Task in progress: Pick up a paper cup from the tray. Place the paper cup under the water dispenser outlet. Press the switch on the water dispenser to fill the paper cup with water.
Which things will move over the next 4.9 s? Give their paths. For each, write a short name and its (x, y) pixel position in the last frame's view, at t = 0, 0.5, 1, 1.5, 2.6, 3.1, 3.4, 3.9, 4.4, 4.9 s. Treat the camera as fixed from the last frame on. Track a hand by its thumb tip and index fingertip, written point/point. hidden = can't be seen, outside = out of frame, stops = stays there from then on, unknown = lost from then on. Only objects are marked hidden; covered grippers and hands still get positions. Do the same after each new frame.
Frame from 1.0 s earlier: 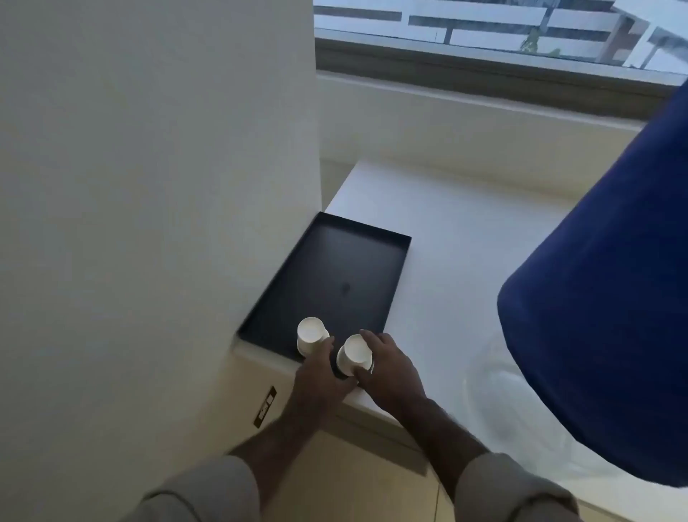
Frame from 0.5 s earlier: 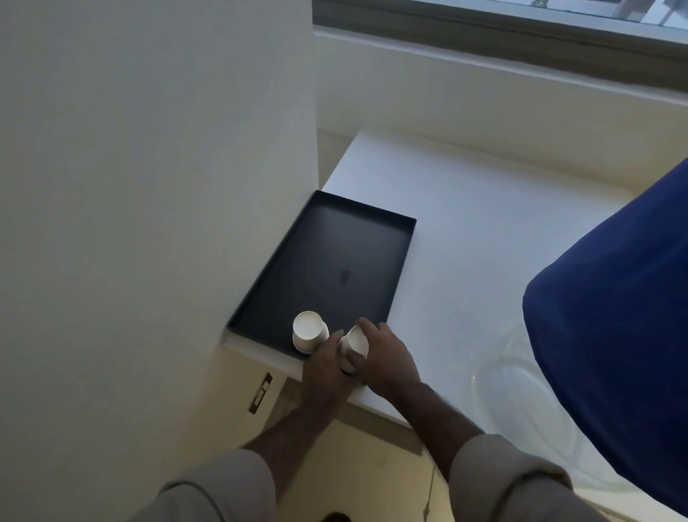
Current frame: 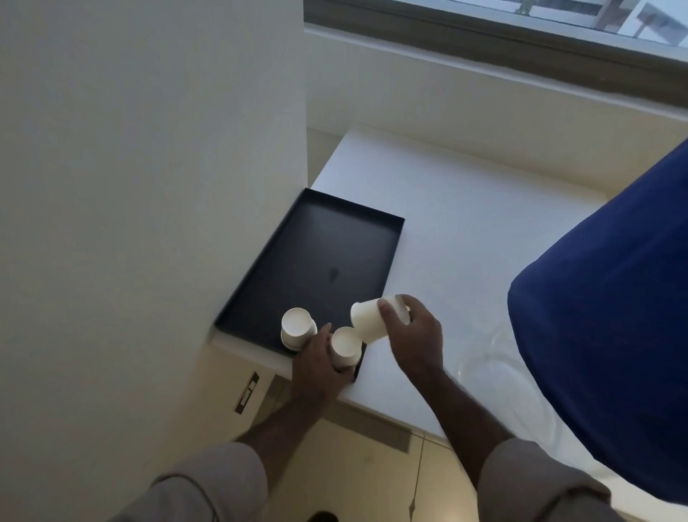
white paper cup: (376, 319) (424, 359) (470, 453) (463, 499) (495, 486) stops
white dispenser tap lever: hidden hidden outside outside (547, 513) (546, 511) (545, 510) (543, 507) stops
left hand: (354, 370)/(331, 327) (388, 402)/(347, 340) (517, 498)/(464, 426) outside/(455, 479) outside/(491, 470) (522, 521)/(491, 466) outside/(493, 467) (522, 520)/(493, 466) outside/(494, 467) outside/(492, 467)
right hand: (384, 300)/(392, 299) (442, 361)/(406, 377) (497, 458)/(462, 481) outside/(536, 498) (552, 502)/(533, 494) (551, 501)/(534, 495) (551, 500)/(532, 497) (551, 500)/(531, 497) (552, 502)/(534, 502) (552, 503)/(537, 506)

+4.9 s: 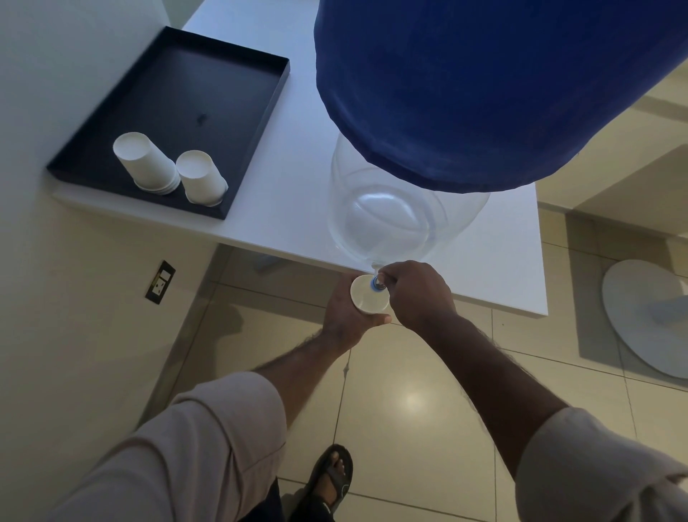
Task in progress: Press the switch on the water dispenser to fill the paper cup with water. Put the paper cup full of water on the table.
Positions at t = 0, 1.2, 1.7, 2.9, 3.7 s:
white paper cup: (370, 295) (368, 295) (368, 297) (452, 324) (504, 271)
left hand: (392, 318)/(366, 281) (391, 316)/(369, 282) (395, 321)/(371, 284) (456, 352)/(452, 306) (508, 296)/(499, 256)
right hand: (394, 279)/(383, 286) (385, 297)/(383, 284) (400, 304)/(397, 289) (483, 322)/(466, 315) (536, 282)/(521, 267)

